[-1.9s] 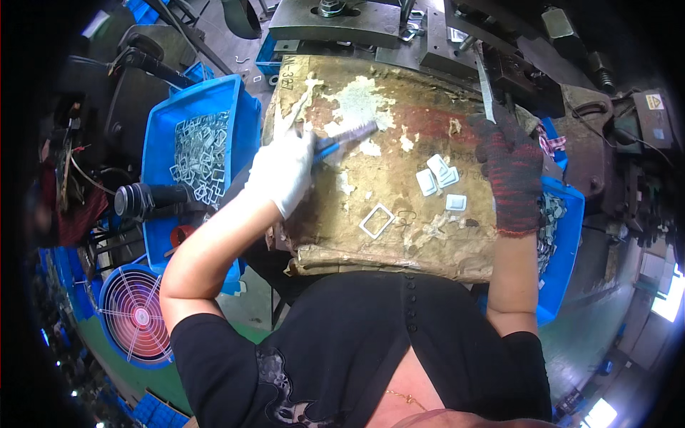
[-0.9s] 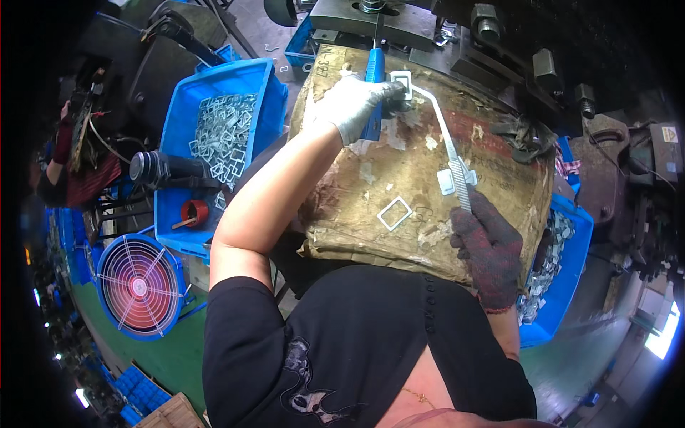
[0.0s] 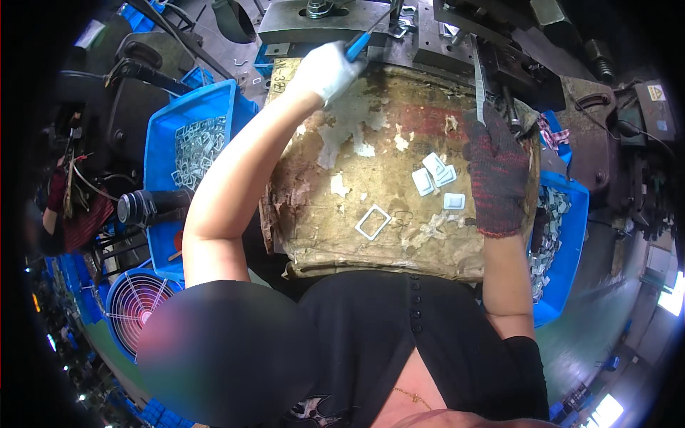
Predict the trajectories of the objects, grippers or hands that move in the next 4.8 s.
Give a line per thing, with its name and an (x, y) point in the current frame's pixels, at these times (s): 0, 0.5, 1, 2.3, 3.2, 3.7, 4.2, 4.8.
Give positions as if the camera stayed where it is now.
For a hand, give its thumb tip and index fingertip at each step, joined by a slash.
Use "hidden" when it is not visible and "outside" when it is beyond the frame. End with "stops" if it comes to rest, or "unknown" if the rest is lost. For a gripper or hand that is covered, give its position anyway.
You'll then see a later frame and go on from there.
blue-handled flat tool: (360, 45) (393, 102) (438, 128) hidden (430, 196) (383, 103) (358, 84) (351, 68)
long bent metal tweezers: (479, 91) (537, 119) (540, 156) (508, 120) (539, 125) (501, 154) (442, 162) (505, 116)
small rectangular metal plate: (435, 167) (435, 167) hidden (480, 56) (447, 30) hidden hidden hidden
small rectangular metal plate: (423, 182) (423, 182) (423, 182) (423, 182) (411, 149) (403, 130) (386, 99) (477, 55)
left hand: (364, 62)/(345, 58) (385, 115)/(386, 98) (432, 138)/(427, 130) (386, 36)/(375, 38) (406, 177)/(423, 171) (400, 131)/(393, 126) (388, 98)/(383, 101) (385, 39)/(379, 39)
right hand: (474, 128)/(482, 110) (520, 158)/(533, 140) (543, 207)/(535, 182) (506, 168)/(512, 151) (534, 162)/(542, 145) (502, 212)/(507, 192) (452, 231)/(456, 204) (501, 169)/(511, 147)

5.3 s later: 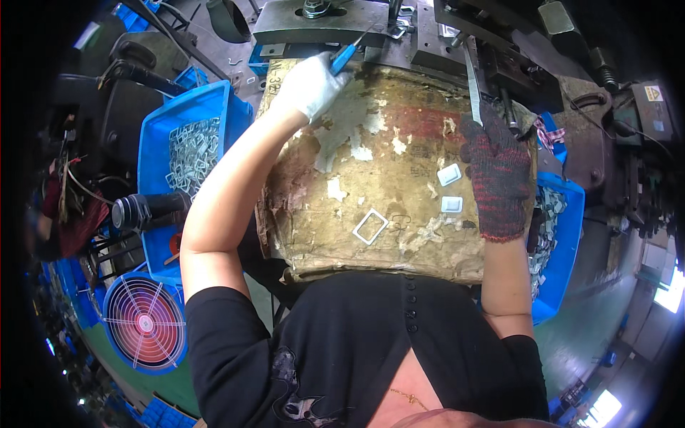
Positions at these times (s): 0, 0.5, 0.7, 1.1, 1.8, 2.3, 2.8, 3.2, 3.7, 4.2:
blue-handled flat tool: (344, 58) (454, 178) (464, 180) (367, 105) (371, 70) (382, 60) (385, 13) (338, 64) (461, 216) (459, 215)
long bent metal tweezers: (473, 91) (546, 142) (549, 161) (480, 168) (442, 163) (458, 155) (493, 102) (496, 98) (568, 177) (542, 184)
small rectangular metal plate: (449, 174) (423, 150) (412, 141) (391, 124) (389, 107) (417, 94) (452, 32) (450, 31) hidden hidden
left hand: (349, 74)/(329, 57) (444, 188)/(440, 168) (449, 186)/(448, 169) (393, 124)/(386, 125) (388, 106)/(383, 91) (385, 88)/(378, 80) (374, 27)/(364, 30) (345, 82)/(329, 69) (444, 210)/(451, 199) (444, 206)/(453, 195)
right hand: (472, 128)/(476, 108) (534, 174)/(544, 157) (536, 197)/(545, 181) (485, 229)/(488, 205) (457, 227)/(461, 201) (473, 219)/(476, 192) (487, 141)/(492, 123) (489, 136)/(499, 120) (548, 215)/(563, 196) (528, 219)/(541, 203)

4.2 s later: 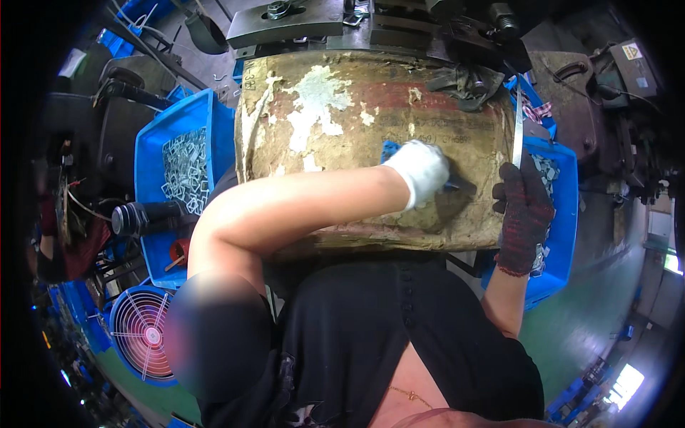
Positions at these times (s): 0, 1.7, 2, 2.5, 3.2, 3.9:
blue-handled flat tool: (441, 182) (347, 24) (349, 56) (321, 51) (374, 192) (345, 167)
long bent metal tweezers: (518, 134) (445, 93) (407, 112) (410, 105) (441, 50) (491, 109)
small rectangular metal plate: hidden (402, 42) (355, 77) (350, 47) (401, 6) (396, 7)
left hand: (424, 175)/(432, 163) (350, 38)/(343, 32) (355, 72)/(352, 50) (347, 52)/(351, 58) (368, 209)/(372, 179) (329, 178)/(327, 167)
right hand: (510, 171)/(521, 155) (463, 146)/(469, 128) (440, 166)/(438, 140) (429, 158)/(433, 137) (453, 82)/(450, 69) (493, 146)/(498, 130)

